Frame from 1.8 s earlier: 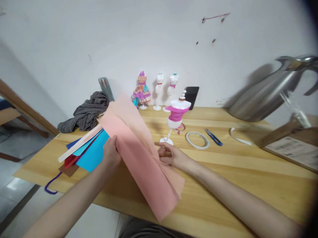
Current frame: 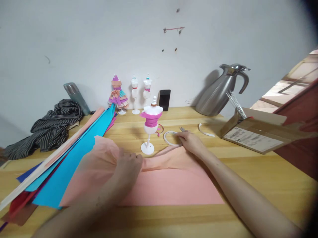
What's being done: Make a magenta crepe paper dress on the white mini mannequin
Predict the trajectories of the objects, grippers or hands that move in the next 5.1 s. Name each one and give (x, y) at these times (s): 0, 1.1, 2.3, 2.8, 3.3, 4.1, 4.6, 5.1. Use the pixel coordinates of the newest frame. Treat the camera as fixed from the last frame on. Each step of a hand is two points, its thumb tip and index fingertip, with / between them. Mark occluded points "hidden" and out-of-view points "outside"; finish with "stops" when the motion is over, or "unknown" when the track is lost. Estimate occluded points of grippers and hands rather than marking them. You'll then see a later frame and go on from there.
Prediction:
peach-pink crepe paper sheet: (147, 177) (154, 178) (151, 182) (149, 182) (147, 196) (151, 191) (152, 202) (142, 165)
left hand: (133, 166)/(136, 167) (141, 173)/(145, 174) (139, 167)/(145, 165) (137, 179)/(142, 185) outside (113, 174)/(112, 176) (108, 180)/(110, 183) unknown
right hand: (180, 136)/(174, 136) (180, 136)/(176, 136) (178, 146)/(181, 146) (207, 166)/(199, 159) (224, 210)/(217, 210) (182, 168)/(176, 167) (193, 178)/(190, 180) (194, 182)/(185, 175)

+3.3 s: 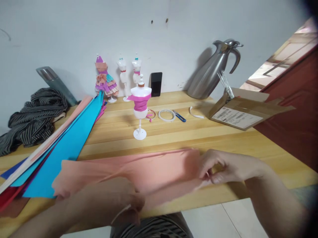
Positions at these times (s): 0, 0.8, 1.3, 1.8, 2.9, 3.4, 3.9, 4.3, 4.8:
peach-pink crepe paper sheet: (139, 177) (144, 172) (145, 181) (135, 150) hidden hidden (144, 166) (146, 178) (147, 181)
left hand: (133, 216)/(133, 221) (106, 161)/(105, 164) (100, 167)/(103, 170) unknown
right hand: (208, 180)/(202, 181) (172, 149)/(167, 149) (182, 157)/(180, 159) (183, 160)/(175, 155) unknown

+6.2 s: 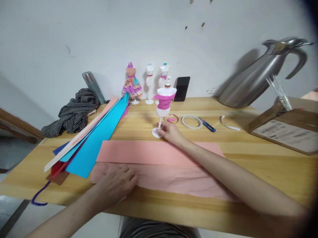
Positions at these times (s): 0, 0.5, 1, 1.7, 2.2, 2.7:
peach-pink crepe paper sheet: (158, 165) (159, 165) (159, 165) (154, 160) (150, 155) (154, 156)
left hand: (127, 183)/(132, 184) (122, 175)/(121, 177) (108, 169)/(117, 164) (119, 138)/(122, 140) (147, 167)/(153, 148) (145, 167)/(152, 150)
right hand: (159, 130)/(158, 130) (169, 159)/(158, 159) (165, 160)/(156, 162) (159, 173)/(147, 160) (163, 174)/(150, 159) (182, 176)/(170, 160)

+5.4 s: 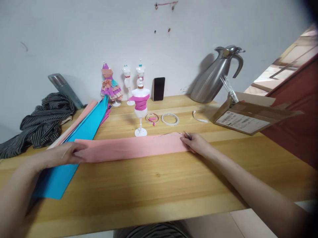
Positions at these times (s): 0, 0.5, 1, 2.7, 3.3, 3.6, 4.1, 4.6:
peach-pink crepe paper sheet: (133, 147) (131, 147) (137, 147) (120, 138) (126, 138) (123, 134) (121, 137) (121, 143)
blue thread snips: (188, 136) (185, 136) (187, 136) (165, 145) (158, 143) (163, 144) (164, 151) (159, 164)
right hand: (179, 138)/(186, 143) (181, 139)/(185, 143) (180, 135)/(174, 134) (158, 151)/(163, 152) (152, 151)/(154, 152) (153, 150)/(164, 149) (155, 146)/(160, 148) (150, 159)/(154, 161)

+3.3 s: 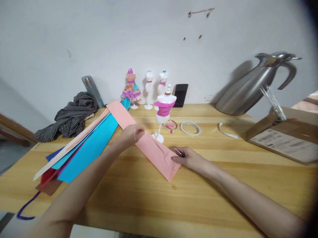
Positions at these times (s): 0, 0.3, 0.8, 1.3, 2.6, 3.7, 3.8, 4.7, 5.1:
peach-pink crepe paper sheet: (144, 141) (142, 137) (141, 140) (140, 145) (140, 146) (141, 151) stops
blue thread snips: (180, 153) (186, 154) (188, 163) (182, 177) (185, 165) (194, 145) (198, 146) (199, 156) (193, 156)
left hand: (143, 132)/(144, 133) (173, 159)/(176, 149) (144, 146)/(144, 157) (157, 146)/(168, 152) (164, 156)/(168, 156) (167, 158)/(150, 144) (167, 148)/(155, 145) (171, 147)/(159, 146) (170, 143)/(156, 143)
right hand: (171, 160)/(173, 161) (173, 160)/(185, 161) (178, 155)/(181, 158) (172, 168)/(174, 172) (173, 163)/(169, 149) (171, 153)/(172, 147) (179, 152)/(181, 150) (194, 160)/(194, 157) (191, 157)/(193, 157)

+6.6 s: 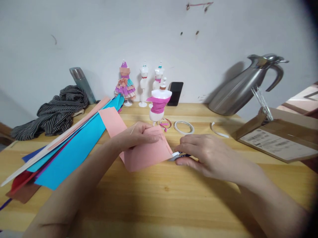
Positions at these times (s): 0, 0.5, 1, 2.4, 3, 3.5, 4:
peach-pink crepe paper sheet: (130, 152) (131, 151) (135, 155) (144, 146) (143, 149) (139, 150) (138, 155)
blue thread snips: (181, 155) (179, 154) (181, 147) (188, 135) (188, 138) (189, 146) (190, 146)
left hand: (162, 140)/(147, 138) (162, 139)/(147, 138) (170, 153)/(153, 146) (155, 149)/(148, 145) (146, 148)/(137, 145) (151, 152)/(152, 146) (148, 151)/(148, 145)
right hand: (176, 157)/(176, 156) (174, 156)/(174, 154) (170, 151)/(178, 146) (182, 143)/(189, 143) (183, 144)/(189, 146) (189, 154)/(197, 152) (191, 152)/(197, 149)

